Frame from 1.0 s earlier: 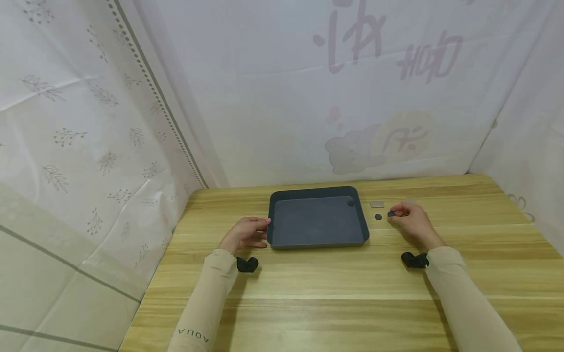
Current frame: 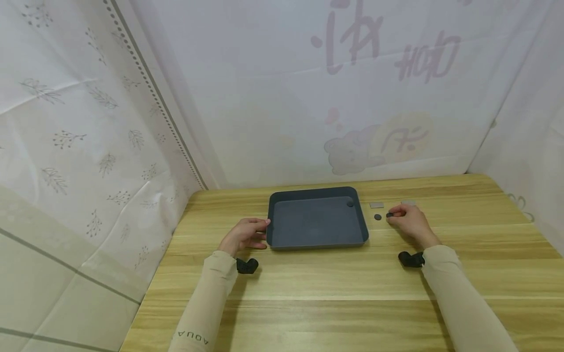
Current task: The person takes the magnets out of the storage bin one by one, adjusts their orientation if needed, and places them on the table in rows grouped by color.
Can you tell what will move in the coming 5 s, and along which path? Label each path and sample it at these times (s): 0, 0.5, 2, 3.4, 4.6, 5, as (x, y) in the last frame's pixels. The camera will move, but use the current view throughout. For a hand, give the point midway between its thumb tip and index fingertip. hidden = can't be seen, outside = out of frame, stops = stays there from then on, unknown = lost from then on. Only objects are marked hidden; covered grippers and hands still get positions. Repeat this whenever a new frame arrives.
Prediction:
right hand: (383, 216) (383, 216) (384, 213) (345, 200) (344, 205) (344, 209)

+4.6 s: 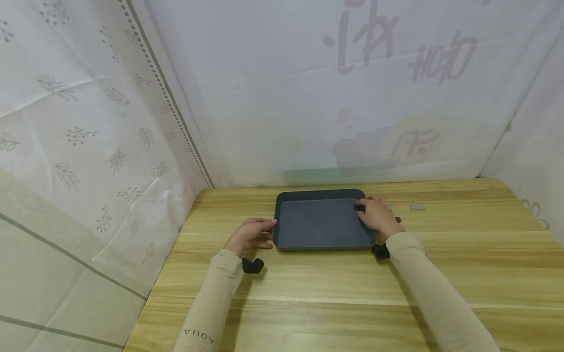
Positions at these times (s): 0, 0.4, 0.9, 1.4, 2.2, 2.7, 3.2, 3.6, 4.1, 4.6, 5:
dark round magnet: (358, 207) (358, 208) (358, 209) (358, 210) (357, 212) hidden hidden hidden (367, 208) (375, 201) (380, 196)
right hand: (351, 208) (351, 211) (351, 212) (351, 214) (350, 217) (351, 219) (352, 216) (354, 214) (360, 210) (370, 202) (374, 196)

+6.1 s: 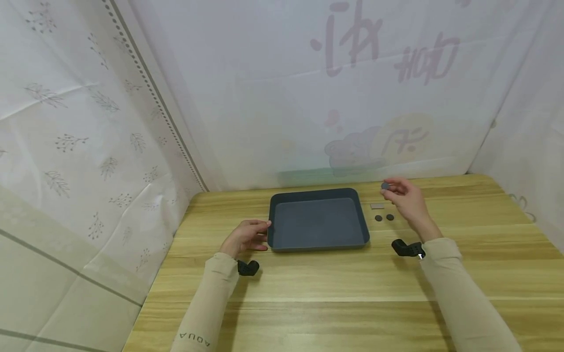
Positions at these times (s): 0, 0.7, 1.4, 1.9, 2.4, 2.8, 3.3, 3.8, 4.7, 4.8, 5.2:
dark round magnet: (386, 186) (402, 188) (415, 192) (418, 198) (419, 203) (417, 208) (416, 211) (415, 213) stops
right hand: (378, 186) (393, 189) (407, 194) (412, 199) (412, 204) (410, 209) (408, 212) stops

